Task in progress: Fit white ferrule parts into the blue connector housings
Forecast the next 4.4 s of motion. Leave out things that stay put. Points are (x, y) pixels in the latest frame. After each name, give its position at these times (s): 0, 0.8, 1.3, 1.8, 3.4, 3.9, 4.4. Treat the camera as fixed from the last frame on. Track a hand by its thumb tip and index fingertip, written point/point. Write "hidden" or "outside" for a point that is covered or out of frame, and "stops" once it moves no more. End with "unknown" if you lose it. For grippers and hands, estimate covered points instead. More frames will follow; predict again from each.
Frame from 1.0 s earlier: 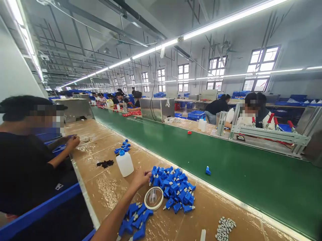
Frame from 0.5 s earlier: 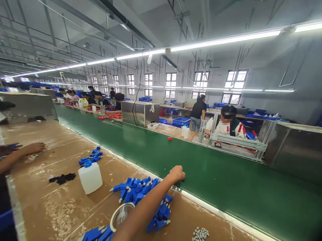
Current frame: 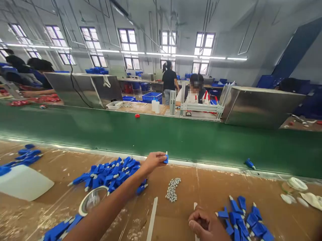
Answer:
blue connector housing with white tip: (166, 159) (169, 214) (173, 216) (174, 223) (168, 224) (170, 226) (173, 227)
thin wooden stick: hidden hidden outside (183, 217) hidden hidden hidden
left hand: (169, 157)/(168, 157) (171, 210)/(172, 205) (175, 213)/(176, 211) (176, 217)/(177, 221) (171, 219)/(173, 220) (171, 221)/(173, 222) (174, 223)/(177, 222)
right hand: (187, 226)/(187, 233) outside (191, 230)/(187, 239) (189, 218)/(187, 218) outside (216, 199)/(213, 201) (181, 185)/(177, 187)

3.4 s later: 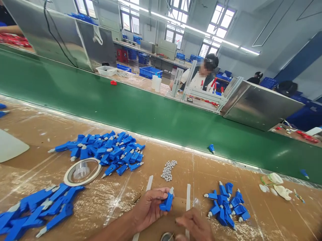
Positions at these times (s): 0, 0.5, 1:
right hand: (180, 235)/(177, 222) (211, 183)/(207, 184) (178, 166)/(174, 168)

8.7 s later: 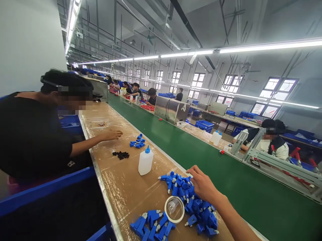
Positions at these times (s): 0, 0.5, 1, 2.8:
right hand: (193, 182)/(185, 178) outside outside unknown

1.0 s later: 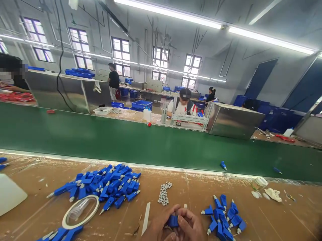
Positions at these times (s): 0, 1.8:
left hand: (174, 235)/(178, 207) (217, 204)/(212, 192)
right hand: (178, 217)/(173, 220) (231, 205)/(228, 202)

